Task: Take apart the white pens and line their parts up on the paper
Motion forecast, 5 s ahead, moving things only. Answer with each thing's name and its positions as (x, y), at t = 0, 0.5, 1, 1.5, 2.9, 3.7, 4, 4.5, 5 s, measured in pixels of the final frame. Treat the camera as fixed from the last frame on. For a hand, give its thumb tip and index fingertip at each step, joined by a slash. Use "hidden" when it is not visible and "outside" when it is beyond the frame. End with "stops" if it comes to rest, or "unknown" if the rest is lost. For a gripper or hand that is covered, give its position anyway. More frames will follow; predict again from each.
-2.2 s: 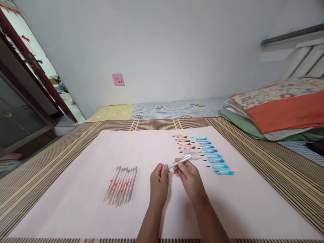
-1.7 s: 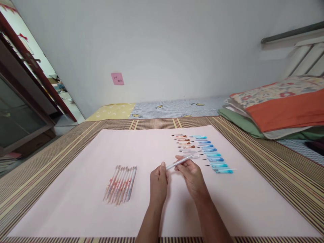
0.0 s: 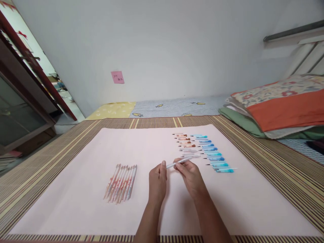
white pen with grey grip: (180, 161) (180, 161) (187, 158) (189, 163) (196, 164) (187, 164) (184, 165) (177, 167) (178, 166)
thin white pen refill: hidden hidden (173, 163) (174, 164) (185, 159) (171, 162) (169, 162) (172, 161) (175, 163)
left hand: (165, 161)/(165, 178) (165, 160)/(165, 177) (166, 161)/(165, 174) (168, 163)/(166, 170) (161, 163)/(158, 162) (166, 162)/(163, 161) (165, 163)/(162, 162) (166, 162)/(164, 162) (171, 164)/(170, 162)
right hand: (176, 163)/(176, 161) (177, 161)/(176, 160) (188, 157)/(186, 157) (180, 158)/(178, 158) (187, 157)/(188, 158) (184, 157)/(178, 160) (182, 157)/(174, 162) (174, 162)/(174, 164) (176, 160)/(175, 160)

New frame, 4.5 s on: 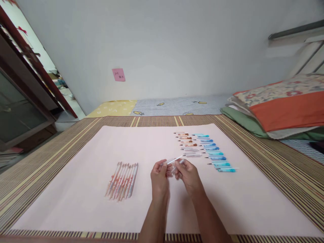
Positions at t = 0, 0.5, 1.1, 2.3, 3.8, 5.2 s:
white pen with grey grip: (178, 166) (179, 164) (181, 164) (198, 165) (192, 161) (192, 161)
thin white pen refill: (174, 160) (177, 162) (180, 161) (198, 163) (192, 160) (192, 160)
left hand: (168, 161)/(165, 161) (173, 163)/(171, 161) (176, 164)/(174, 160) (177, 164)/(174, 163) (168, 160)/(169, 162) (168, 160)/(169, 162)
right hand: (175, 160)/(175, 163) (178, 159)/(176, 159) (180, 158)/(179, 161) (194, 158)/(197, 161) (205, 155)/(201, 158) (182, 161)/(179, 166)

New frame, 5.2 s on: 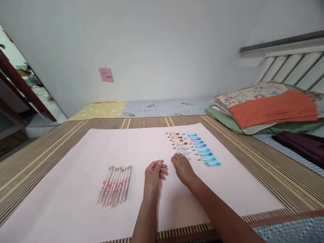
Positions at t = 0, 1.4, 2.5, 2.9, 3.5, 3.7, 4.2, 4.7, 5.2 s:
white pen with grey grip: (127, 184) (127, 181) (155, 163) (162, 159) (166, 157) stops
left hand: (162, 160)/(163, 162) (94, 165)/(93, 162) (145, 159)/(144, 158) (152, 160)/(151, 158) (158, 160)/(156, 159) (154, 157)/(155, 167) (153, 156)/(156, 167) (150, 155)/(157, 165) (150, 155)/(156, 162)
right hand: (175, 160)/(172, 165) (120, 205)/(122, 196) (158, 160)/(159, 160) (160, 158)/(157, 159) (163, 155)/(163, 162) (163, 156)/(161, 158) stops

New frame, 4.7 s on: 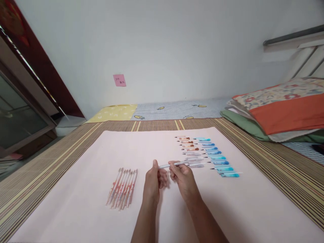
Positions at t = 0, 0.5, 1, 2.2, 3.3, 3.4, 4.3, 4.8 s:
white pen with grey grip: (175, 164) (174, 165) (174, 165) (180, 162) (174, 166) (173, 166) (172, 169) (167, 170)
left hand: (158, 160)/(165, 170) (158, 160)/(165, 167) (163, 162)/(164, 163) (157, 160)/(158, 168) (153, 163)/(157, 164) stops
right hand: (170, 162)/(169, 164) (170, 162)/(169, 164) (171, 163)/(169, 164) (175, 161)/(177, 162) (166, 167)/(169, 165) (167, 167)/(169, 165) (166, 168)/(168, 166) (171, 163)/(168, 164)

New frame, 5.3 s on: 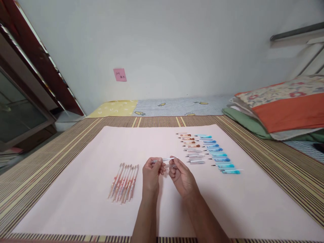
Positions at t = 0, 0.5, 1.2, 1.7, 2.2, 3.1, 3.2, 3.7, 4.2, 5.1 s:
white pen with grey grip: (172, 167) (181, 164) (175, 166) (175, 164) (176, 163) (177, 163) (177, 163) (177, 164) (173, 165) (175, 166)
thin white pen refill: (165, 159) (155, 156) (170, 160) (174, 158) (176, 158) (176, 158) (177, 158) stops
left hand: (163, 158)/(160, 161) (151, 155)/(149, 161) (168, 160)/(165, 159) (165, 159)/(163, 159) (160, 158)/(160, 158) (158, 159)/(159, 158) (158, 159)/(158, 158) (158, 159)/(158, 158) (165, 158)/(164, 157) (172, 161)/(170, 159)
right hand: (175, 157)/(173, 159) (180, 158)/(179, 156) (175, 158)/(173, 159) (178, 157)/(177, 158) (180, 156)/(178, 158) (180, 156)/(178, 158) (180, 156)/(178, 158) (180, 156)/(178, 158) (175, 157)/(174, 159) (174, 158)/(174, 161)

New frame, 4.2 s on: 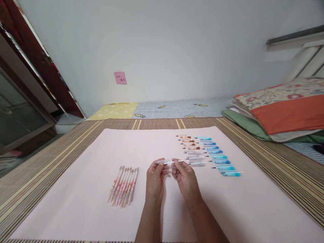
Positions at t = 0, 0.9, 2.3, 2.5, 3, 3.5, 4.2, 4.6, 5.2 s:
white pen with grey grip: (173, 168) (174, 168) (209, 177) (210, 178) (209, 174) (201, 171) (198, 171) stops
thin white pen refill: (175, 162) (177, 162) (209, 175) (210, 176) (207, 176) (199, 173) (197, 171) (196, 170) (195, 168)
left hand: (165, 161)/(164, 160) (172, 164)/(170, 162) (199, 193)/(199, 181) (199, 193)/(198, 181) (198, 190)/(197, 181) (196, 188)/(196, 181) (194, 186)/(191, 176) stops
right hand: (175, 160)/(173, 162) (173, 160)/(173, 164) (205, 169)/(208, 173) (206, 176)/(208, 175) (212, 172)/(209, 174) (203, 169)/(201, 172) (203, 170)/(201, 172) (196, 171)/(196, 171) (197, 170)/(196, 169)

